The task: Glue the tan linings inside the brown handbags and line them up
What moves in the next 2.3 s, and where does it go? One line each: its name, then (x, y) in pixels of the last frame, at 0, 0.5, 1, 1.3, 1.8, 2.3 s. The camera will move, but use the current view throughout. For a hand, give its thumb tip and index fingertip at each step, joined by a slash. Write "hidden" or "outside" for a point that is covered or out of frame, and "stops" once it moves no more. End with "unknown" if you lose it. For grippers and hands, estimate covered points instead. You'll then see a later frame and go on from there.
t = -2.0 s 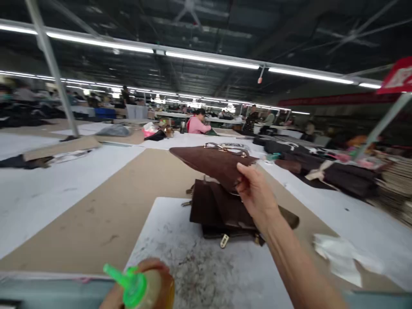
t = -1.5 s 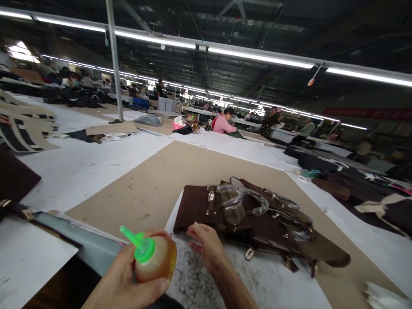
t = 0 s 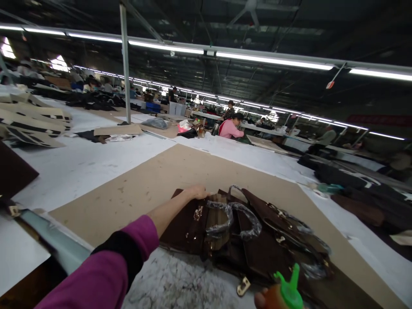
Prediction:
brown handbag with tan lining: (193, 223) (187, 226) (191, 270) (182, 300) (176, 283) (171, 267)
glue bottle with green nozzle: hidden hidden outside (301, 260) (305, 270) (284, 261)
left hand: (214, 195)/(205, 196) (218, 200)/(207, 198) (211, 247)/(201, 243) (208, 267)/(210, 216) unknown

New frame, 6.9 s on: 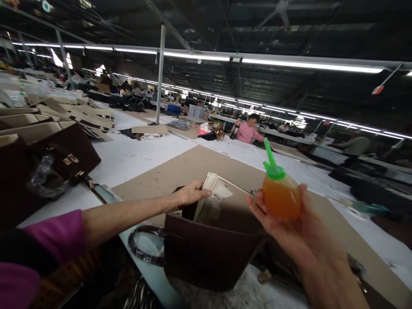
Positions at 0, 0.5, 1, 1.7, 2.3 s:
brown handbag with tan lining: (212, 239) (173, 210) (179, 222) stops
glue bottle with green nozzle: (281, 196) (296, 223) (296, 232) (284, 208) (282, 206)
left hand: (212, 196)/(214, 193) (200, 175)/(207, 177) (207, 190)/(209, 186) stops
right hand: (298, 183)/(280, 182) (311, 209)/(290, 206) (305, 235)/(303, 218) (286, 214)/(297, 192) (283, 216)/(294, 192)

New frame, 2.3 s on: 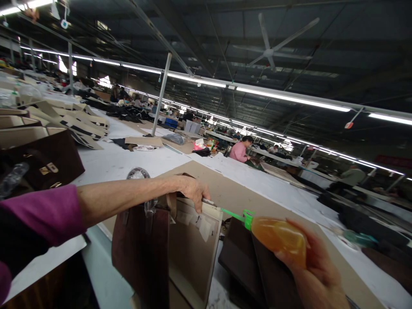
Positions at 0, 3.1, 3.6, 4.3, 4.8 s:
brown handbag with tan lining: (164, 249) hidden (165, 236) (149, 245) (141, 256)
glue bottle with green nozzle: (277, 239) outside outside (226, 293) (225, 302)
right hand: (278, 251)/(288, 223) outside outside/(259, 296) (224, 299)/(234, 277) (227, 307)/(234, 285)

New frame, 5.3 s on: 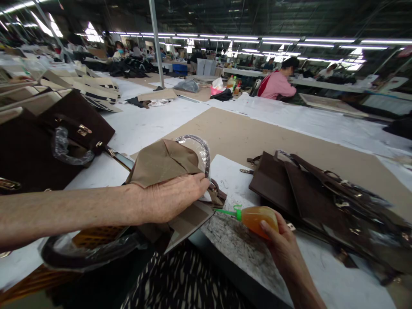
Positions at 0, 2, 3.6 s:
glue bottle with green nozzle: (259, 221) (241, 245) (245, 251)
right hand: (262, 220)/(262, 209) (245, 241)/(241, 221) (244, 253)/(254, 230)

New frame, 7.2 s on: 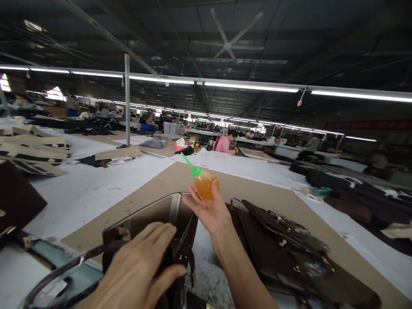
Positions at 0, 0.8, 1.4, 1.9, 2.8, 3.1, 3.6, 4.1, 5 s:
brown handbag with tan lining: hidden (162, 260) (170, 264) (176, 259) (134, 270) (137, 279) (134, 281) (136, 280) (141, 286)
glue bottle with green nozzle: (205, 184) (226, 205) (227, 200) (226, 204) (260, 231) (254, 233) (237, 227) (238, 233) (237, 254)
right hand: (214, 179)/(207, 182) (240, 194)/(227, 197) (237, 187)/(223, 189) (235, 189)/(223, 190) (268, 221)/(260, 216) (254, 239)/(260, 215) (236, 234)/(244, 210) (238, 239)/(245, 217) (236, 258)/(241, 234)

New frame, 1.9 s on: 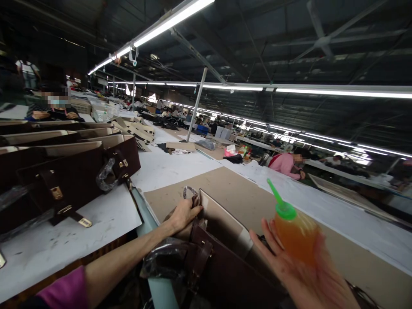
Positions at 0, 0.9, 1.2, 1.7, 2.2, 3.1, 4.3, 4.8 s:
brown handbag with tan lining: (216, 257) (189, 242) (189, 251) (186, 251) (187, 251) (188, 259) (188, 257) (202, 230)
glue bottle with green nozzle: (297, 235) (356, 304) (339, 300) (303, 273) (305, 282) (296, 306) outside outside
left hand: (200, 206)/(195, 211) (229, 201)/(230, 201) (229, 222)/(228, 218) (228, 226)/(229, 222) (229, 227)/(228, 222) (228, 228)/(227, 227) (227, 231)/(226, 230) (234, 202)/(243, 207)
right hand: (319, 224)/(293, 217) (381, 300)/(356, 284) (341, 307)/(355, 281) (302, 280)/(320, 258) (304, 288)/(321, 268) outside/(308, 286) outside outside

